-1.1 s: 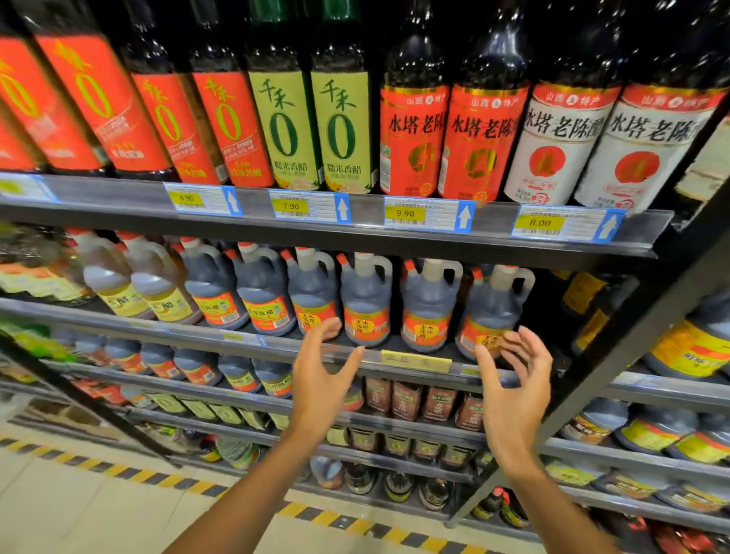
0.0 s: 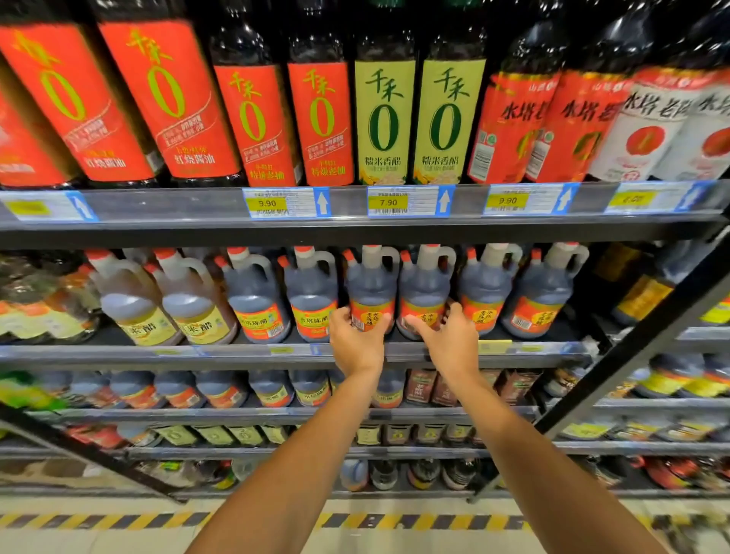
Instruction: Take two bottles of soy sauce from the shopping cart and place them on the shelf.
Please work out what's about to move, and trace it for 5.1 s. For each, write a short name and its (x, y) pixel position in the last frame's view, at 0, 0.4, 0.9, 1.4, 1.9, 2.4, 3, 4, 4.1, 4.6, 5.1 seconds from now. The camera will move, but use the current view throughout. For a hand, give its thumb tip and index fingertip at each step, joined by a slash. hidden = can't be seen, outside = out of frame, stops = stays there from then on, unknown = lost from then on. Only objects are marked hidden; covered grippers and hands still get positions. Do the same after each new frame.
white rice vinegar jug: (135, 302) (135, 302) (135, 302) (135, 302) (135, 302) (135, 302) (131, 299) (115, 314) (115, 314) hidden hidden
white rice vinegar jug: (195, 300) (195, 300) (195, 300) (195, 300) (195, 300) (195, 300) (188, 299) (181, 306) (181, 306) hidden hidden
left hand: (388, 311)/(354, 311) (316, 320)/(277, 300) (318, 319)/(296, 313) (264, 317)/(233, 309) (266, 314)/(240, 308) (264, 321)/(237, 309) (155, 321)/(110, 303) (292, 419)/(298, 348) (380, 433)/(382, 360) outside outside
right hand: (407, 316)/(441, 321) (373, 326)/(388, 291) (355, 336)/(369, 302) (301, 319)/(335, 318) (294, 317)/(329, 321) (290, 330)/(339, 307) (172, 335)/(209, 318) (374, 420)/(373, 367) (461, 442)/(455, 385) outside outside

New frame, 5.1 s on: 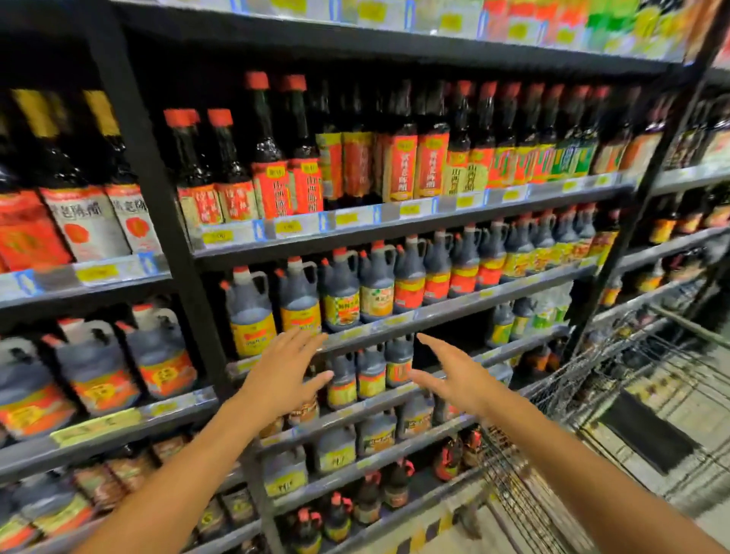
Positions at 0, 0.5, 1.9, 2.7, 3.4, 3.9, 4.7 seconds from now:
left hand: (336, 370)/(325, 330) (364, 321)/(346, 285) (269, 331)/(219, 327) (329, 327)/(305, 300) (422, 256)/(403, 252) (418, 251)/(399, 241) (460, 298)/(446, 263)
right hand: (409, 371)/(418, 331) (387, 301)/(399, 295) (303, 328)/(323, 316) (377, 310)/(378, 290) (456, 254)/(462, 248) (462, 246)/(466, 246) (467, 273)/(480, 256)

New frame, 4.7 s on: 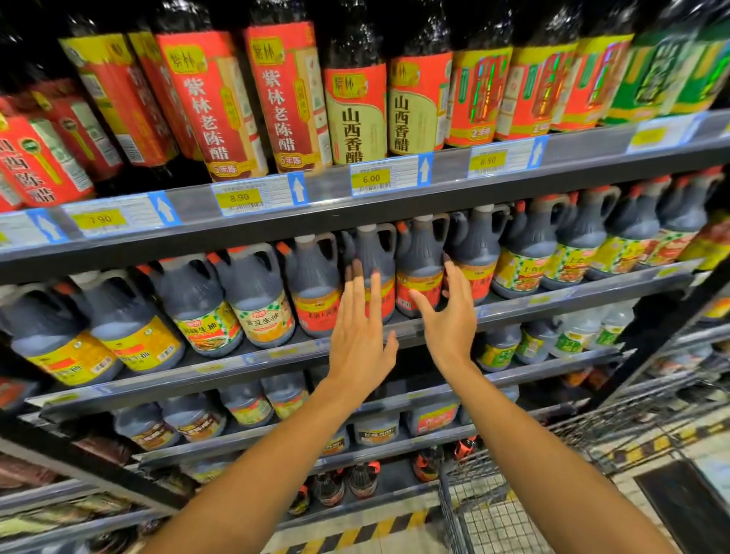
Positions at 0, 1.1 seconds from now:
left hand: (391, 332)/(370, 276) (437, 316)/(429, 262)
right hand: (416, 289)/(450, 262) (469, 280)/(492, 247)

